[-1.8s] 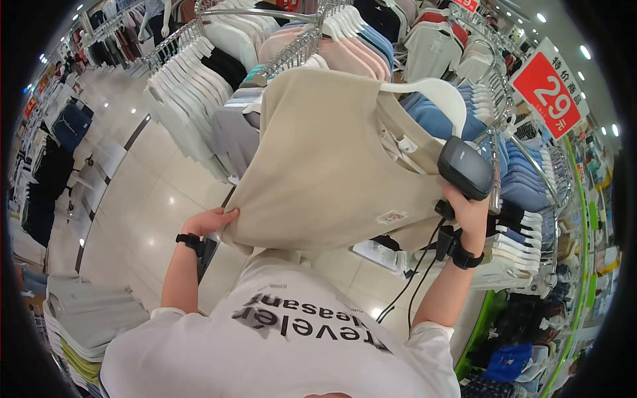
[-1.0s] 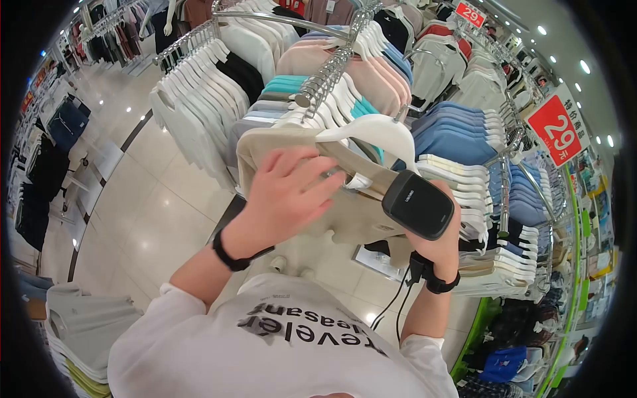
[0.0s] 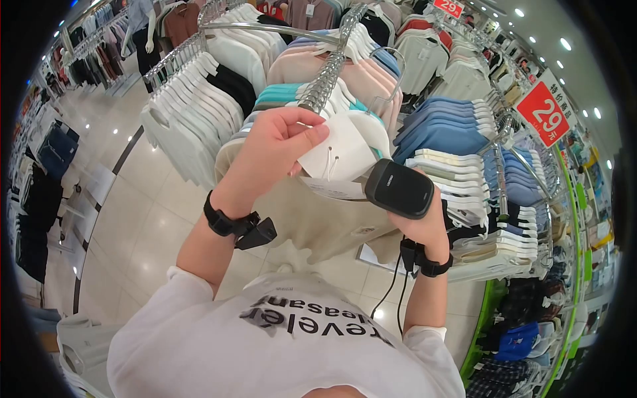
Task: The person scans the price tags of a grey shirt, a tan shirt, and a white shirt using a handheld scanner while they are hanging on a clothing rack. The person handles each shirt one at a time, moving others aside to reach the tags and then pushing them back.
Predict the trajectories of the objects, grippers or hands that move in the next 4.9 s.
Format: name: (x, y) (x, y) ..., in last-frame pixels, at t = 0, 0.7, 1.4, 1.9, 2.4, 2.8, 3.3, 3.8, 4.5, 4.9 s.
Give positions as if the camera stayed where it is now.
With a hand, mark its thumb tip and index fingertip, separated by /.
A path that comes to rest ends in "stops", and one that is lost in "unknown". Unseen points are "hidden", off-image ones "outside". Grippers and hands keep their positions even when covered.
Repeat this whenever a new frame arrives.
black handheld barcode scanner: (399, 189) (398, 190) (411, 186) (404, 183) (364, 208) (362, 221) (355, 225) (357, 224) (353, 218) (353, 217)
tan shirt on white hanger: (323, 214) (338, 209) (335, 207) (339, 213) (334, 202) (342, 194) (349, 191) (350, 190) (349, 186) (350, 184)
left hand: (324, 134)/(326, 132) (287, 112)/(290, 113) (308, 157)/(294, 139) (314, 162)/(311, 151) (311, 158)/(304, 148) (313, 154)/(307, 149) (307, 153)/(304, 143) (309, 154)/(305, 145) (315, 159)/(309, 149) (314, 158)/(307, 149)
right hand: (390, 206)/(396, 183) (391, 207)/(395, 182) (399, 205)/(401, 181) (395, 201)/(396, 177) (355, 222)/(361, 210) (354, 233)/(358, 228) (351, 236)/(354, 231) (351, 236)/(355, 232) (346, 233)/(351, 223) (345, 232)/(350, 222)

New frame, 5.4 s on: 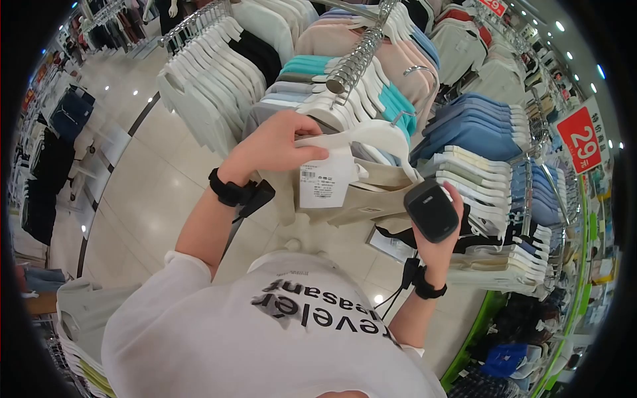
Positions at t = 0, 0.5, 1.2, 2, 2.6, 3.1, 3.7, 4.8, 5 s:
black handheld barcode scanner: (431, 210) (428, 199) (413, 210) (365, 193) (364, 181) (372, 164) (386, 202) (370, 212) (369, 215)
tan shirt on white hanger: (348, 199) (341, 205) (328, 198) (306, 179) (306, 166) (311, 164) (309, 166) (302, 180) (303, 176)
left hand: (321, 156)/(314, 146) (306, 164)/(309, 146) (297, 161)/(288, 147) (283, 144)/(282, 138) (284, 136)/(286, 127) (295, 129)/(295, 120) (269, 143)/(266, 129) (246, 173)/(242, 172) (239, 169)/(237, 169)
right hand: (419, 211)/(446, 188) (409, 211)/(421, 190) (394, 225)/(415, 191) (354, 203)/(366, 192) (350, 193)/(362, 180) (358, 174)/(368, 163) (368, 210)/(379, 195) (357, 221)/(363, 213) (357, 223)/(364, 215)

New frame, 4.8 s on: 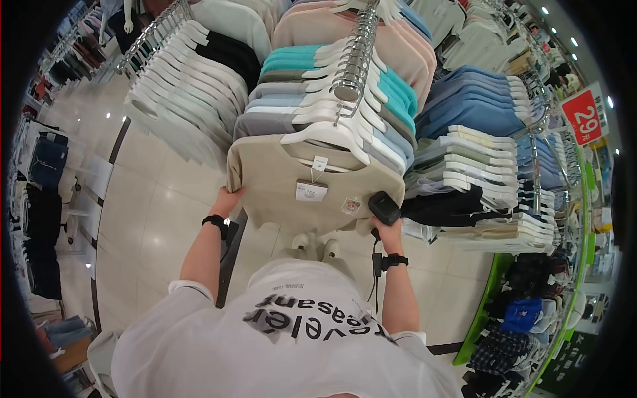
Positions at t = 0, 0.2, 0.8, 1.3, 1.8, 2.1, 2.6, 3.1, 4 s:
black handheld barcode scanner: (384, 208) (384, 211) (384, 230) (419, 231) (494, 246) (506, 245) (514, 210) (513, 194) (513, 198)
tan shirt on white hanger: (311, 191) (312, 188) (311, 172) (319, 169) stops
left hand: (245, 188)/(239, 187) (236, 185)/(233, 185) (226, 187)/(225, 192) (251, 213)/(250, 211) (291, 217)/(290, 216) (321, 215)/(320, 215) (380, 219)/(377, 216) (452, 187)/(449, 182) (464, 175)/(457, 169)
right hand: (372, 219)/(376, 210) (373, 222)/(378, 212) (378, 239)/(384, 232) (403, 235)/(408, 227) (481, 247)/(494, 241) (497, 247)/(516, 238) (507, 217)/(523, 207) (504, 199)/(521, 186) (501, 198)/(522, 183)

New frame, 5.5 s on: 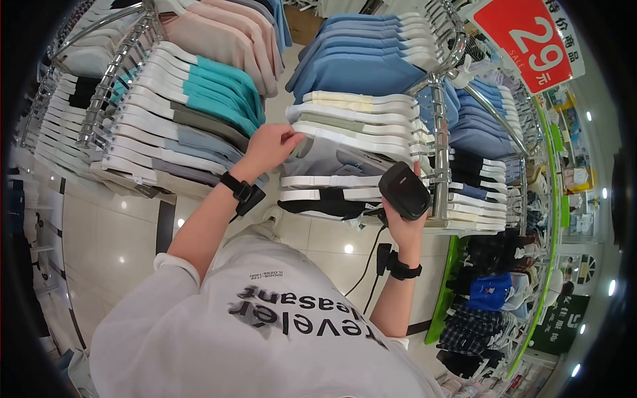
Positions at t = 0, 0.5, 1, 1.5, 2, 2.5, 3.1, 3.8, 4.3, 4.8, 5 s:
black handheld barcode scanner: (404, 191) (405, 191) (402, 187) (402, 181) (401, 178) (402, 179) (401, 180) (400, 178) (399, 179) (397, 174) (399, 163)
white sport shirt on white hanger: (348, 123) (348, 123) (348, 123) (348, 123) (348, 123) (355, 117) (368, 118) (359, 121) (298, 132) (231, 192) (204, 233)
grey shirt on white hanger: (333, 161) (336, 159) (334, 176) (336, 176) (338, 170) (338, 170) hidden hidden hidden hidden hidden
olive green shirt on white hanger: (340, 125) (340, 125) (340, 125) (340, 125) (343, 135) (343, 141) (343, 141) (343, 141) (343, 141) (343, 141) hidden
left hand: (302, 137)/(293, 139) (301, 149)/(301, 143) (301, 180)/(304, 177) (304, 183)/(305, 181) (308, 148)/(309, 137) (318, 123)/(316, 111) (339, 131)/(320, 124) (316, 133)/(303, 127) (242, 137)/(222, 140) (122, 184)/(118, 191) (93, 225)/(94, 221)
right hand: (383, 199)/(396, 174) (381, 197)/(406, 166) (379, 195)/(410, 162) (373, 193)/(407, 156) (377, 188)/(415, 156) (382, 187)/(418, 155) (379, 188)/(415, 157) (379, 187)/(418, 160) (381, 189)/(417, 159) (380, 186)/(412, 158) (384, 172)/(398, 150)

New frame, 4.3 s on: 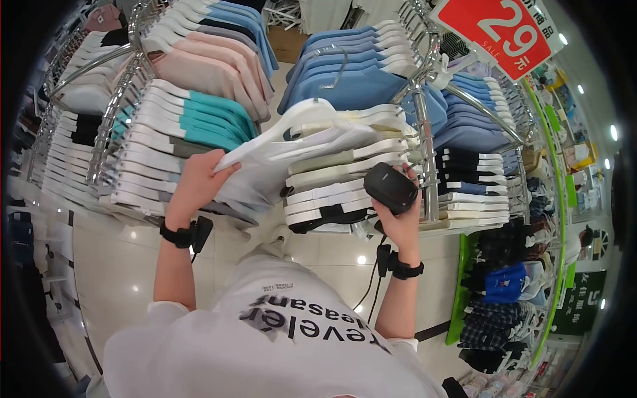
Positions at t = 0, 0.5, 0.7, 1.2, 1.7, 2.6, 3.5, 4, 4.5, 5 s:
black handheld barcode scanner: (390, 189) (387, 185) (388, 174) (389, 155) (360, 218) (427, 277) (420, 289) (346, 264) (373, 262) (420, 289)
white sport shirt on white hanger: (284, 159) (227, 223) (206, 258) (187, 220) (209, 240) (293, 323) (304, 315) (305, 296) (281, 275) (305, 308)
left hand: (237, 166)/(219, 171) (133, 219)/(129, 224) (109, 256)/(109, 252) (66, 276)/(68, 256) (64, 269)/(62, 242) (104, 194)/(122, 180) (112, 186)/(134, 166) (86, 206)/(116, 145) (90, 164)/(113, 142) (108, 155)/(127, 138)
right hand: (373, 201)/(405, 167) (371, 198)/(400, 167) (373, 184)/(385, 162) (376, 168)/(390, 147) (351, 232)/(387, 193) (408, 299)/(413, 257) (394, 308)/(409, 267) (330, 285)/(329, 255) (358, 280)/(361, 251) (403, 307)/(410, 268)

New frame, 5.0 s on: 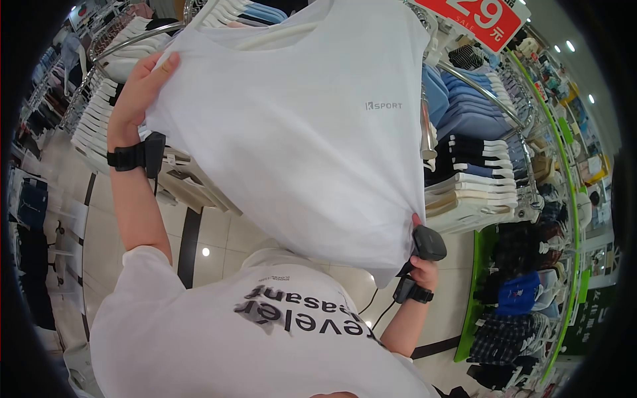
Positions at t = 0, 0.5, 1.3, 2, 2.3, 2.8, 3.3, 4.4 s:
black handheld barcode scanner: (428, 244) (414, 244) (428, 226) (453, 216) (500, 191) (503, 179) (502, 179) (409, 214)
white sport shirt on white hanger: (304, 139) (309, 132) (307, 177) (309, 190) (342, 160) (346, 162) (349, 163) (334, 169)
left hand: (178, 56)/(190, 57) (180, 70)/(191, 71) (225, 134)/(227, 130) (218, 157)/(238, 131) (263, 213)/(268, 194) (237, 200)/(245, 190) (240, 193)/(246, 191) (302, 152)/(306, 144)
right hand: (410, 262)/(417, 224) (395, 259)/(404, 236) (416, 232)/(439, 173) (422, 228)/(436, 200) (470, 201)/(485, 168) (481, 191)/(487, 165) (481, 192)/(488, 164) (396, 222)/(422, 205)

